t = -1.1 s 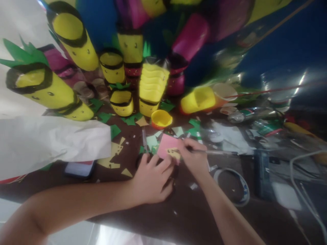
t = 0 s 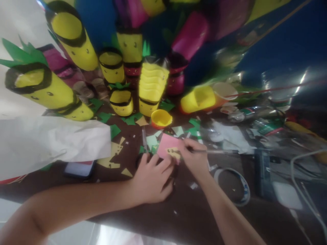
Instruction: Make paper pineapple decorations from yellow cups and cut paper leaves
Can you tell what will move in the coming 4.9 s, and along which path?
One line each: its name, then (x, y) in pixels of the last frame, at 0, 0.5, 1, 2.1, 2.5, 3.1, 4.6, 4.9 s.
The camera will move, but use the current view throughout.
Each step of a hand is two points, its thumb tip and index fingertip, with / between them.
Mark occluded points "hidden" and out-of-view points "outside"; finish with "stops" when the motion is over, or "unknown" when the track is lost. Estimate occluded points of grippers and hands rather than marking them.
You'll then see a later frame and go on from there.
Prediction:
black and clear pen: (202, 151) (201, 150) (202, 151) (203, 153) (202, 152) (202, 152) (204, 160) (191, 155)
right hand: (179, 140)/(188, 153) (179, 141)/(187, 154) (180, 141)/(187, 154) (179, 141)/(186, 155) (179, 141)/(187, 154) (179, 141)/(185, 154) (192, 137)/(192, 133) (188, 143)/(180, 136)

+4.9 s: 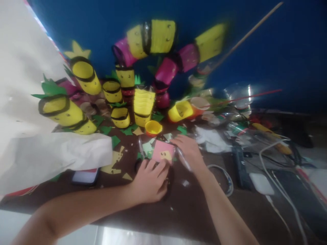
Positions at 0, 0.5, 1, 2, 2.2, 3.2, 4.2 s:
small yellow paper piece with drawn eyes: (166, 156) (166, 156) (166, 158) (157, 158) (156, 157) (156, 156) (151, 156)
left hand: (167, 182)/(169, 165) (166, 181)/(168, 165) (163, 175)/(166, 164) (162, 162)/(160, 162) (160, 162)/(161, 158) (159, 162)/(162, 158) (148, 161)/(151, 156)
right hand: (176, 146)/(170, 141) (188, 144)/(180, 135) (227, 158)/(220, 153) (230, 179)/(232, 171) (249, 188)/(242, 177) (218, 179)/(214, 173) (234, 182)/(228, 174)

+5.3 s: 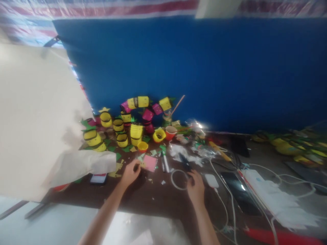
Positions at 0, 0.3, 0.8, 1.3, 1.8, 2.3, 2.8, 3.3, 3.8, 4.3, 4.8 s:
small yellow paper piece with drawn eyes: (142, 164) (143, 165) (139, 164) (135, 165) (136, 164) (131, 163) (152, 168) (152, 161) (148, 156) (151, 157) (152, 159)
black-handled scissors: (134, 159) (134, 159) (134, 159) (134, 159) (139, 169) (150, 165) (160, 168) (159, 166) (159, 169) (156, 170) (155, 170)
left hand: (139, 166)/(140, 163) (139, 167)/(142, 166) (137, 164)/(140, 163) (130, 165)/(130, 163) (136, 164)/(135, 165) (135, 163)/(135, 164) (156, 168)/(156, 168) (152, 158)/(153, 158) (147, 155)/(148, 154) (150, 158)/(148, 157) (150, 159)/(149, 157)
right hand: (191, 179)/(187, 173) (191, 178)/(188, 174) (190, 178)/(188, 173) (175, 179)/(171, 175) (142, 172)/(143, 174) (156, 169)/(156, 173) (165, 172)/(164, 172) (161, 169)/(161, 167) (162, 170)/(158, 177) (156, 172)/(155, 179) (156, 172)/(155, 179)

